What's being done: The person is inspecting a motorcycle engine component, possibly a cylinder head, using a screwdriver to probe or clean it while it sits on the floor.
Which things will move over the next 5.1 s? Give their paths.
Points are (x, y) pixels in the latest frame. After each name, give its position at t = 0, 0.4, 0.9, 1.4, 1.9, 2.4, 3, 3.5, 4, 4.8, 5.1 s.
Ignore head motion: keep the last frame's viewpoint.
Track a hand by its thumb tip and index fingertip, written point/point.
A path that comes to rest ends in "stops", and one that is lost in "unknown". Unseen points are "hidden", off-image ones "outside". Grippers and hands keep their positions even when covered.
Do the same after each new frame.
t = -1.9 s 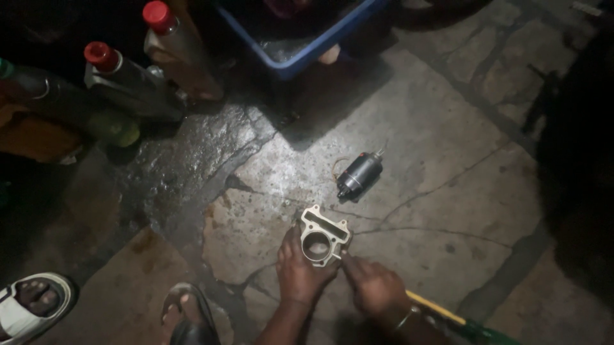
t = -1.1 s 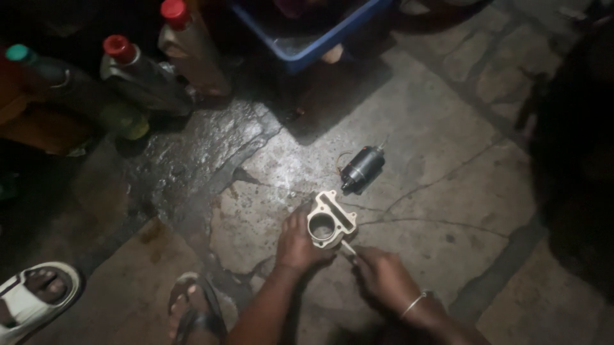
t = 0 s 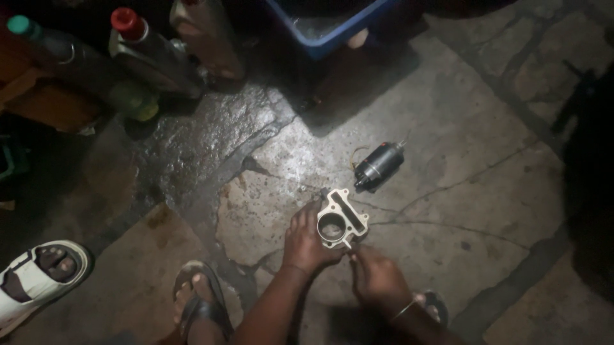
long yellow and green screwdriver: (352, 251) (354, 249) (360, 243) (355, 249) (362, 250) (356, 255) (362, 240) (359, 239) (352, 246) (362, 240) (361, 233)
right hand: (358, 255)/(353, 248) (358, 253)/(354, 246) (363, 250)/(360, 245) (360, 257)/(356, 249) (366, 260)/(365, 254) (360, 261)/(361, 257) (363, 256)/(361, 247) (360, 250)/(360, 245) (358, 251)/(355, 240) (363, 248)/(361, 240) (360, 242)/(360, 238)

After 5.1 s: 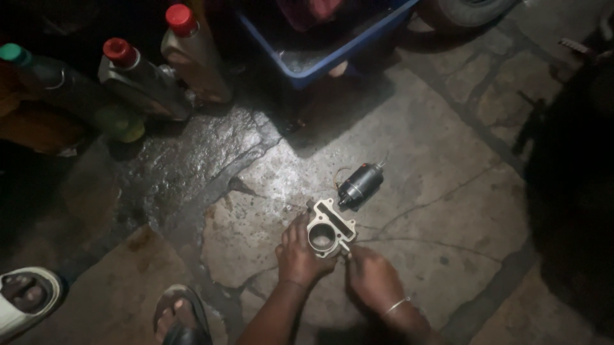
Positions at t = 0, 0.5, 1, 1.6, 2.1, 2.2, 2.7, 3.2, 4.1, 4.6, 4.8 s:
left hand: (336, 259)/(303, 214) (340, 261)/(302, 212) (339, 259)/(304, 210) (339, 254)/(304, 210) (340, 257)/(303, 210) (341, 255)/(303, 213) (340, 252)/(301, 213) (342, 247)/(300, 208) (339, 249)/(300, 212) stops
right hand: (348, 262)/(347, 258) (344, 260)/(344, 256) (345, 264)/(344, 257) (346, 256)/(347, 254) (348, 255)/(347, 253) (349, 252)/(348, 251) (346, 246)/(343, 241) (346, 247)/(345, 245) (342, 244)/(340, 242) (340, 242)/(337, 253) (338, 243)/(335, 256)

